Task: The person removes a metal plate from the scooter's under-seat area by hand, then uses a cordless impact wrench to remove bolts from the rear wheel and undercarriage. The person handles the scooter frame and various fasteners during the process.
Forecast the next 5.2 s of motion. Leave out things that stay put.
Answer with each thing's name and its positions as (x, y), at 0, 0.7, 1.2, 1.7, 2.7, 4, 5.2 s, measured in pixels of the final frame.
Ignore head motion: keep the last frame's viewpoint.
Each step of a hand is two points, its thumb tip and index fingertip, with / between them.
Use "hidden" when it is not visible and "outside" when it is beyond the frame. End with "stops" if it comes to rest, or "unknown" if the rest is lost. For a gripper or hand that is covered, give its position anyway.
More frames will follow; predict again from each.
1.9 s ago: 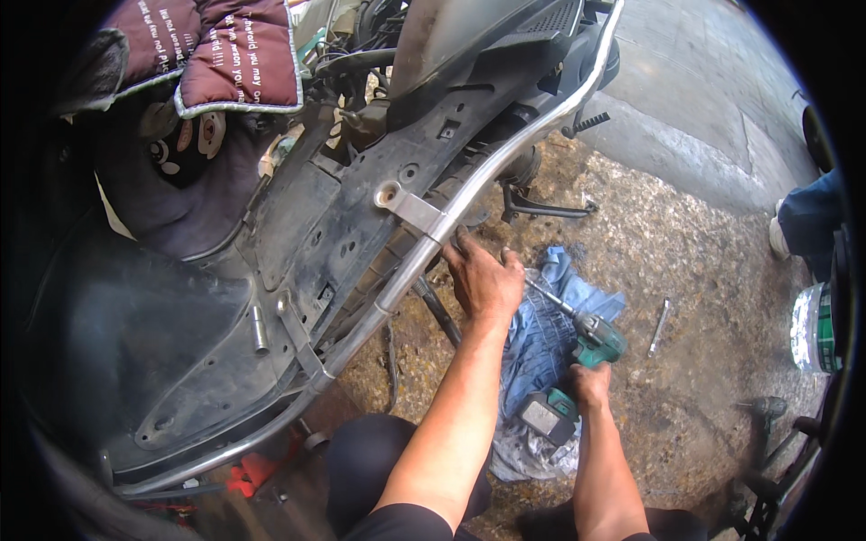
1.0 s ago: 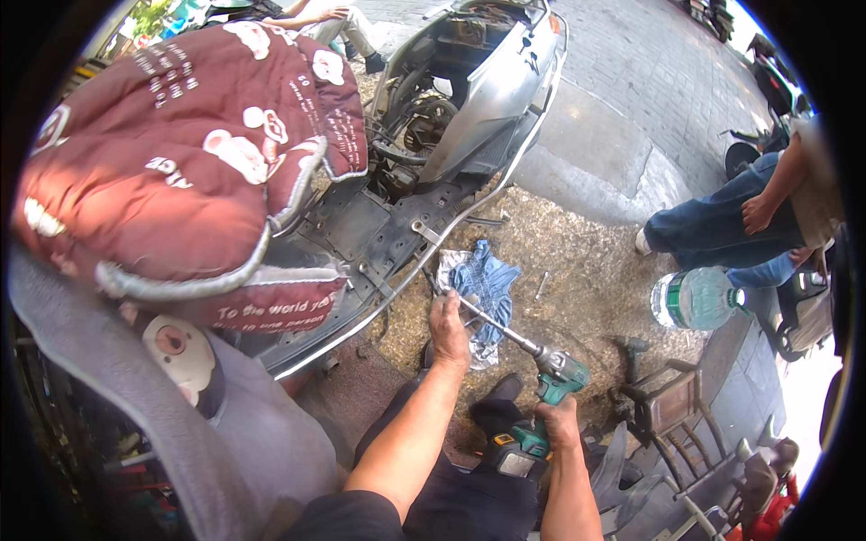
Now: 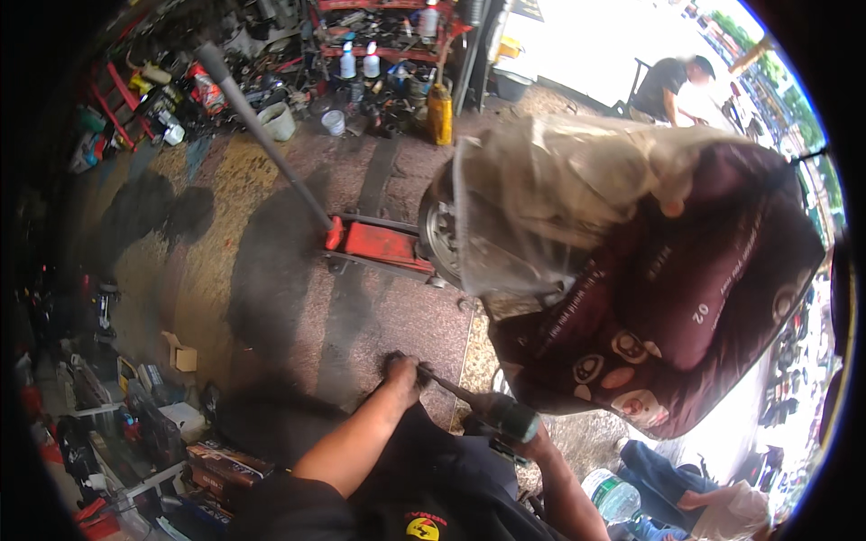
green cordless impact wrench: (509, 417) (288, 306) (207, 268) (196, 212) (350, 87) (607, 128) hidden
left hand: (414, 358)/(418, 358) (227, 308)/(231, 305) (177, 278)/(178, 279) (171, 202)/(172, 202) (359, 54)/(358, 57) (626, 128)/(624, 132) (665, 219)/(660, 214)
right hand: (496, 435)/(491, 415) (297, 306)/(288, 283) (205, 257)/(206, 246) (200, 207)/(205, 193) (342, 81)/(350, 84) (609, 121)/(621, 129) (656, 162)/(650, 168)

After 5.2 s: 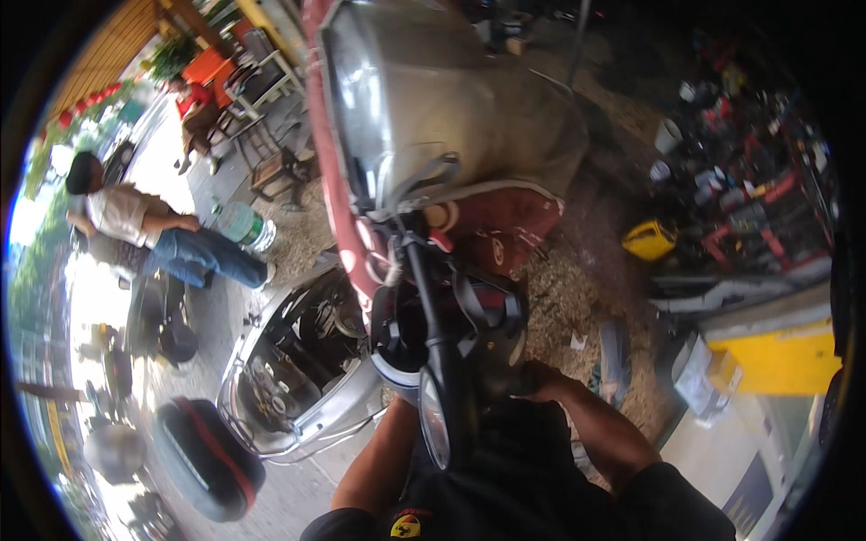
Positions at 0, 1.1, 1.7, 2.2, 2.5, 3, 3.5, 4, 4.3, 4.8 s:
green cordless impact wrench: hidden (508, 404) (476, 351) (470, 345) (469, 336) (474, 335) (475, 336) (471, 343) (474, 350) (490, 367)
left hand: (429, 357)/(440, 357) (484, 351)/(484, 350) (459, 314)/(465, 317) (454, 311)/(461, 315) (453, 305)/(458, 306) (458, 304)/(462, 305) (459, 305)/(464, 308) (450, 308)/(457, 310) stops
right hand: (512, 396)/(508, 381) (493, 409)/(496, 405) (466, 359)/(467, 354) (461, 351)/(461, 345) (457, 343)/(456, 339) (465, 342)/(467, 333) (463, 345)/(463, 340) (459, 350)/(459, 345) (461, 356)/(460, 355) (478, 374)/(477, 369)

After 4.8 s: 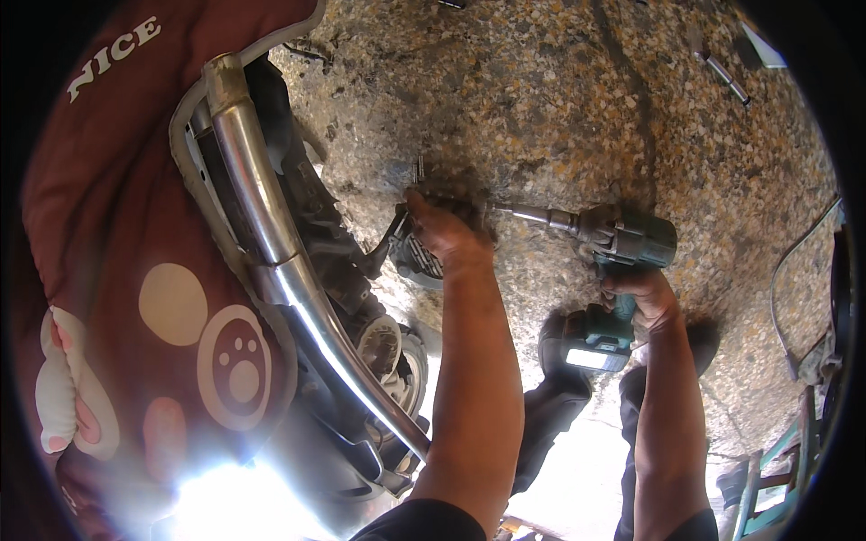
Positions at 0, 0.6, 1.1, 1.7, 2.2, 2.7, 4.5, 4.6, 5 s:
green cordless impact wrench: (626, 239) (628, 243) (632, 232) (668, 240) (681, 242) (698, 253) hidden hidden hidden
left hand: (408, 194)/(440, 185) (410, 198)/(426, 185) (395, 206)/(382, 222) (330, 218)/(336, 196) (355, 188)/(367, 186) (480, 193)/(488, 193) unknown
right hand: (606, 286)/(599, 264) (609, 284)/(599, 267) (611, 277)/(598, 257) (649, 274)/(636, 264) (661, 275)/(644, 260) (672, 291)/(654, 268) unknown

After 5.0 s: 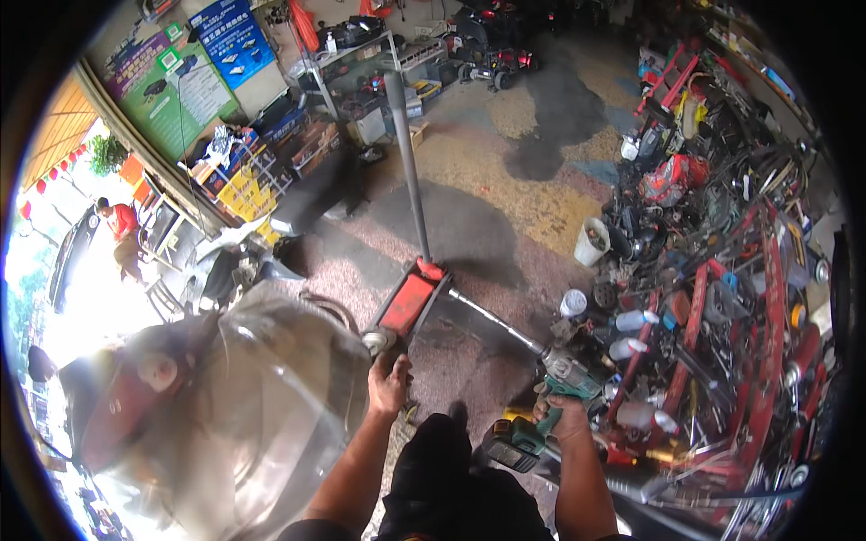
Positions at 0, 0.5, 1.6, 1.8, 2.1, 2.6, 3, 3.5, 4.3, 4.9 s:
green cordless impact wrench: (568, 379) (588, 249) (438, 88) (412, 91) (382, 86) (346, 102) (316, 130) (295, 156) (298, 155) (276, 162)
red floor jack's long grey handle: (409, 169) (409, 169) (394, 180) (397, 172) (398, 175) (404, 164) (408, 164) (405, 160) (400, 135) (401, 151)
left hand: (402, 355)/(404, 363) (412, 124)/(380, 123) (379, 126)/(372, 138) (367, 135)/(368, 148) (364, 154)/(367, 156) (394, 147)/(385, 155) (405, 154)/(418, 166) (423, 148)/(423, 157) (405, 140)/(409, 145) (413, 148)/(420, 154)
right hand: (553, 399)/(540, 389) (580, 264)/(569, 262) (447, 94)/(442, 104) (423, 93)/(419, 105) (395, 86)/(391, 98) (359, 101)/(356, 113) (334, 125)/(332, 137) (313, 147)/(314, 158) (314, 147)/(319, 159) (291, 155)/(294, 166)

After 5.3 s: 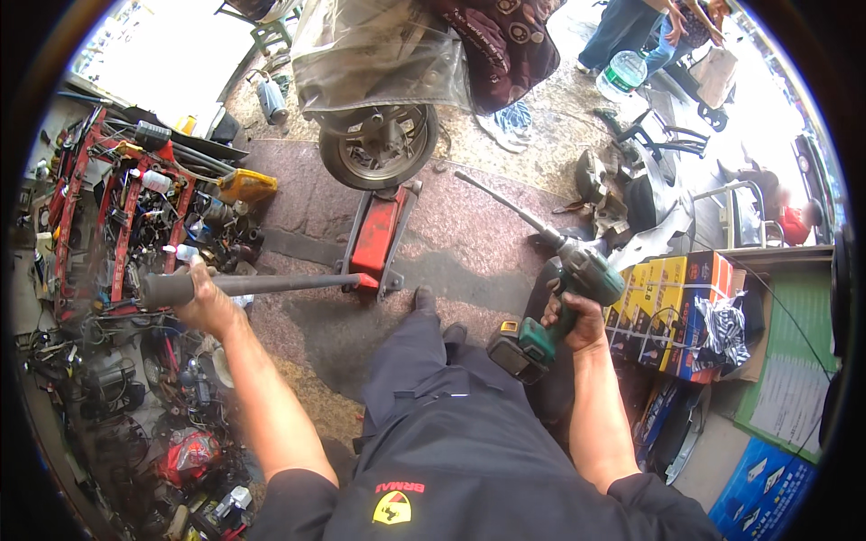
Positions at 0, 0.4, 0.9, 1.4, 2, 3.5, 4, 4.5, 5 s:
green cordless impact wrench: (587, 273) (609, 247) (639, 208) (655, 154) (675, 107) (628, 12) outside outside outside
red floor jack's long grey handle: (250, 284) (259, 298) (261, 313) (304, 275) hidden outside stops
left hand: (194, 260)/(187, 265) (234, 283)/(212, 289) (230, 304)/(211, 319) (354, 263)/(349, 268) (462, 133)/(453, 137) (590, 22)/(581, 25) outside/(567, 1) outside outside
right hand: (567, 294)/(552, 284) (590, 264)/(575, 257) (625, 221)/(609, 215) (642, 162)/(628, 156) (665, 110)/(652, 105) (627, 16)/(615, 18) outside outside outside

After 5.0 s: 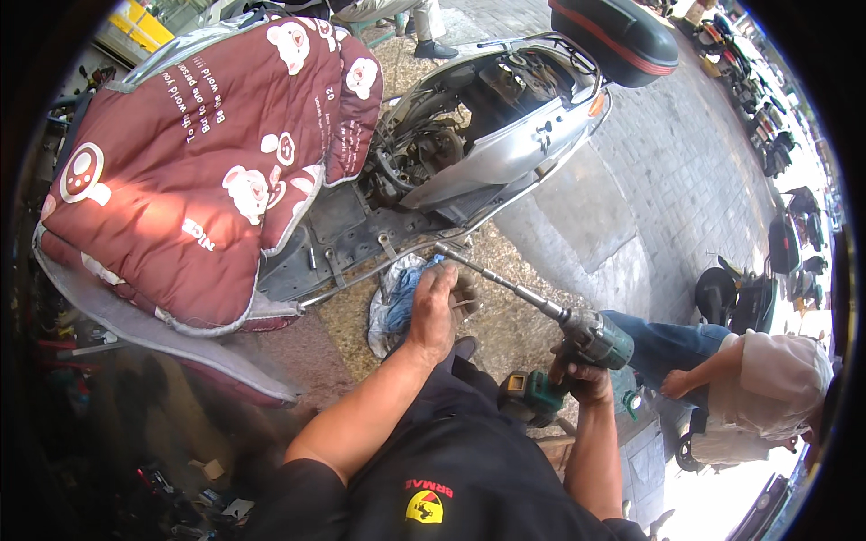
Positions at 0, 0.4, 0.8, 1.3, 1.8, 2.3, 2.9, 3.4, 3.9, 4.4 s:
green cordless impact wrench: (595, 341) (565, 317) (531, 266) (502, 249) (492, 243) (515, 266) (533, 278) (522, 277) (462, 275) (454, 285)
left hand: (449, 269)/(459, 270) (444, 247)/(454, 253) (413, 223)/(424, 226) (388, 219)/(397, 220) (426, 196)/(433, 202) (474, 207)/(479, 211) (489, 219)/(492, 225) (441, 242)/(444, 246) (380, 248)/(385, 248) (371, 258)/(376, 259)
right hand: (572, 372)/(561, 339) (544, 346)/(547, 315) (516, 292)/(512, 269) (500, 266)/(494, 251) (519, 257)/(514, 240) (540, 274)/(537, 264) (548, 281)/(545, 269) (529, 279)/(522, 267) (470, 283)/(459, 261) (473, 297)/(452, 264)

